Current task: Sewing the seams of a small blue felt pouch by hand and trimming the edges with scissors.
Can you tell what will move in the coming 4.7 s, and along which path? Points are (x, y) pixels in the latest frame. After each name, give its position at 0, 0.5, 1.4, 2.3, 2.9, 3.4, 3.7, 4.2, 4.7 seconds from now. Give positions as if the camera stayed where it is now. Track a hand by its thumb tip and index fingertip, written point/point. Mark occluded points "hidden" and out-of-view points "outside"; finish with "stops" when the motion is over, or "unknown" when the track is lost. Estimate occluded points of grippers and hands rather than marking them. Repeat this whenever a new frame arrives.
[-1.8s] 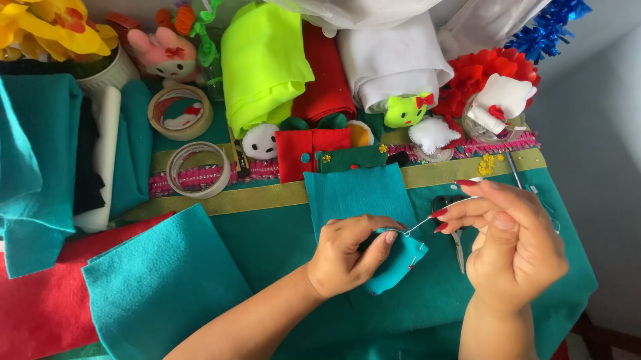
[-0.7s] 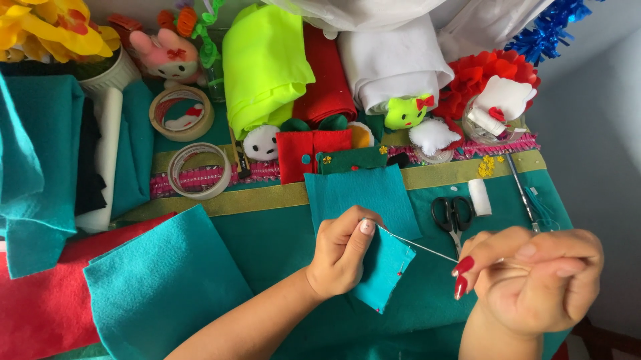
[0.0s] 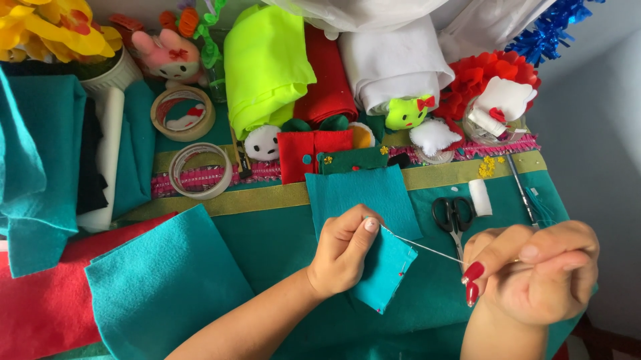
small blue felt pouch: (386, 268) (388, 241) (381, 223) (383, 223) (384, 221) (384, 219) (393, 226) (397, 238) (397, 234)
sewing needle with white thread: (521, 261) (471, 275) (389, 227) (390, 228) (390, 225) (389, 214) (394, 222) (424, 223) (484, 207)
left hand: (372, 222)/(382, 235) (364, 224)/(371, 224) (381, 227)/(384, 214) (385, 231)/(388, 216) (382, 224)/(389, 215) (382, 223)/(388, 214) (387, 229)/(397, 219) (393, 235)/(404, 227) (388, 233)/(399, 224)
right hand: (570, 251)/(530, 257) (453, 289)/(479, 266) (395, 236)/(391, 237) (392, 240)/(391, 239) (393, 234)/(395, 231) (400, 231)/(399, 235) (445, 211)/(428, 207) (434, 215)/(427, 217) (488, 212)/(496, 200)

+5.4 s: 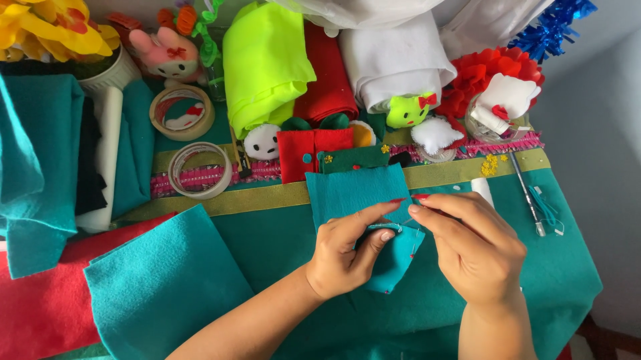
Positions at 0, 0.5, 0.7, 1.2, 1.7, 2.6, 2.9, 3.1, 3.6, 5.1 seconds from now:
small blue felt pouch: (396, 255) (393, 258) (393, 259) (389, 256) (388, 256) (397, 259) (399, 260) (398, 263) (398, 263) (387, 238)
sewing needle with white thread: (412, 217) (409, 219) (407, 220) (402, 216) (405, 217) (429, 205) (453, 201) (493, 206) (519, 210) (482, 227)
left hand: (390, 235)/(395, 206) (388, 233)/(391, 198) (389, 233)/(391, 198) (388, 227)/(380, 188) (388, 226)/(381, 190) (394, 235)/(388, 195) (399, 243)/(389, 200) (405, 253)/(391, 201) (403, 254)/(390, 202) (404, 247)/(395, 229)
right hand: (421, 213)/(412, 208) (421, 211)/(412, 211) (420, 210)/(409, 211) (415, 217)/(405, 216) (418, 237)/(404, 206) (451, 205)/(438, 209) (472, 207)/(469, 204) (489, 206)/(489, 202) (510, 207)/(514, 209) (480, 228)/(481, 221)

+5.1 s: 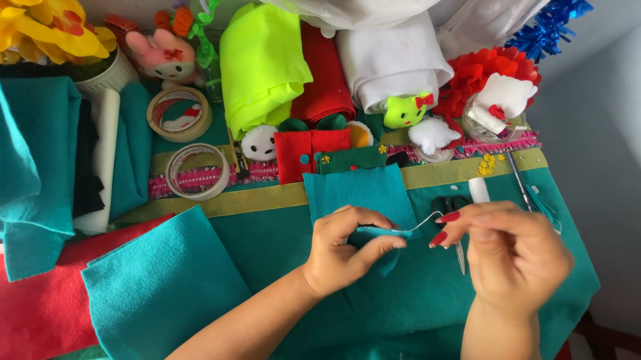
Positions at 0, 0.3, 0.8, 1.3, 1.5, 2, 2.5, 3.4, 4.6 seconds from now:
small blue felt pouch: (385, 238) (376, 222) (376, 220) (376, 220) (377, 222) (378, 228) (383, 232) (396, 243) (386, 256)
sewing needle with white thread: (479, 226) (392, 225) (388, 226) (389, 226) (389, 226) (394, 227) (394, 224) (458, 207) (408, 210)
left hand: (402, 247)/(392, 229) (387, 225)/(388, 216) (385, 224)/(388, 216) (384, 224)/(389, 216) (384, 226)/(389, 218) (389, 231)/(392, 219) (389, 231)/(392, 225) (399, 247)/(406, 239) (391, 228)/(383, 185)
right hand: (477, 227)/(478, 220) (400, 241)/(393, 233) (395, 238)/(388, 231) (395, 238)/(389, 234) (396, 238)/(389, 233) (396, 235)/(394, 238) (440, 213)/(432, 214) (464, 206)/(459, 201) (425, 203)/(411, 205)

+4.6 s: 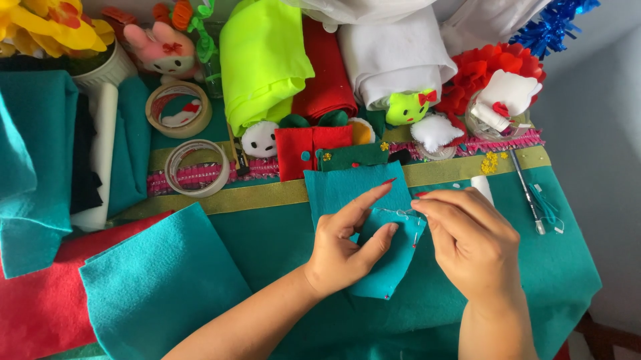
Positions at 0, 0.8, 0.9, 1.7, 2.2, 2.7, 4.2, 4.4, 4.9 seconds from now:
small blue felt pouch: (389, 255) (386, 257) (386, 256) (392, 258) (393, 260) (389, 268) (374, 216) (374, 216) (375, 222)
sewing needle with white thread: (411, 209) (408, 213) (407, 210) (445, 195) (493, 201) (513, 229) (410, 234) (391, 225) (393, 221)
left hand: (393, 227)/(386, 184) (392, 225)/(384, 180) (393, 226)/(386, 180) (391, 232)/(394, 192) (392, 230)/(399, 208) (378, 225)/(390, 227) (384, 217)/(386, 205) (386, 218)/(387, 206) (388, 222)/(390, 212)
right hand: (429, 202)/(414, 204) (402, 222)/(404, 203) (412, 211)/(402, 194) (466, 196)/(433, 184) (505, 204)/(477, 190) (553, 236)/(520, 234) (416, 235)/(420, 228) (406, 236)/(397, 228) (398, 236)/(394, 225)

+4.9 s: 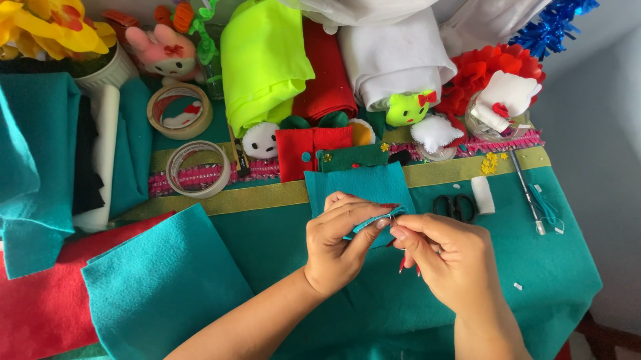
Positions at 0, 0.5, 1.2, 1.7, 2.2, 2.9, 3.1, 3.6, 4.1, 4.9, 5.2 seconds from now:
small blue felt pouch: (375, 222) (375, 224) (380, 228) (384, 233) (396, 243) (395, 224) (395, 224) (397, 224) (385, 244) (392, 236) (392, 237)
sewing needle with white thread: (393, 221) (394, 221) (400, 229) (401, 230) (424, 225) (411, 213) (409, 214) (407, 211) (408, 216) (416, 208) (413, 209)
left hand: (388, 222)/(390, 212) (390, 224)/(392, 214) (394, 231)/(394, 224) (401, 239)/(397, 234) (401, 248)/(405, 242) (391, 225)/(399, 214) (387, 222)/(396, 209) (388, 222)/(397, 207) (388, 220)/(387, 194) (387, 222)/(390, 200) (387, 223)/(391, 201)
right hand: (398, 237)/(394, 225) (398, 228)/(396, 231) (413, 221)/(406, 216) (405, 229)/(401, 227) (442, 206)/(435, 209) (428, 208)/(417, 209) (427, 206)/(415, 208) (428, 208)/(413, 208) (414, 221)/(412, 211) (437, 206)/(425, 207) (429, 206)/(420, 205)

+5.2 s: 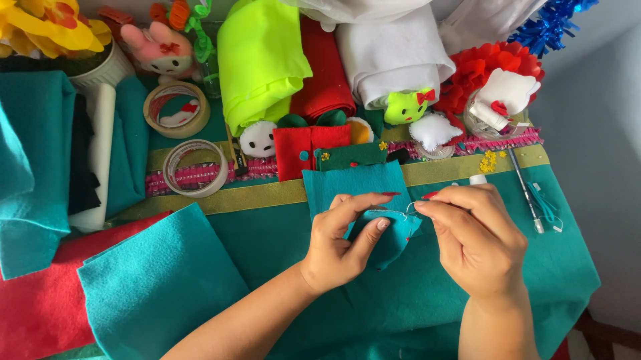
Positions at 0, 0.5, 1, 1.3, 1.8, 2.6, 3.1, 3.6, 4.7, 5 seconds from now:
small blue felt pouch: (391, 236) (384, 244) (384, 246) (381, 245) (380, 242) (398, 254) (395, 252) (398, 245) (377, 215) (378, 217)
sewing needle with white thread: (412, 208) (407, 215) (406, 211) (402, 207) (402, 199) (469, 190) (461, 196) (501, 198) (399, 227) (397, 222)
left hand: (385, 222)/(389, 199) (384, 220)/(382, 196) (385, 220)/(377, 200) (385, 217)/(375, 197) (380, 213)/(371, 192) (386, 233)/(397, 240) (383, 241)/(410, 248) (391, 242)/(407, 256) (379, 222)/(386, 233) (380, 226)/(385, 237)
right hand: (427, 205)/(418, 203) (424, 212)/(411, 214) (426, 207)/(409, 210) (415, 212)/(407, 214) (414, 205)/(408, 197) (476, 189)/(486, 176) (469, 207)/(477, 179) (495, 202)/(510, 196) (411, 234)/(407, 223) (405, 238)/(400, 235)

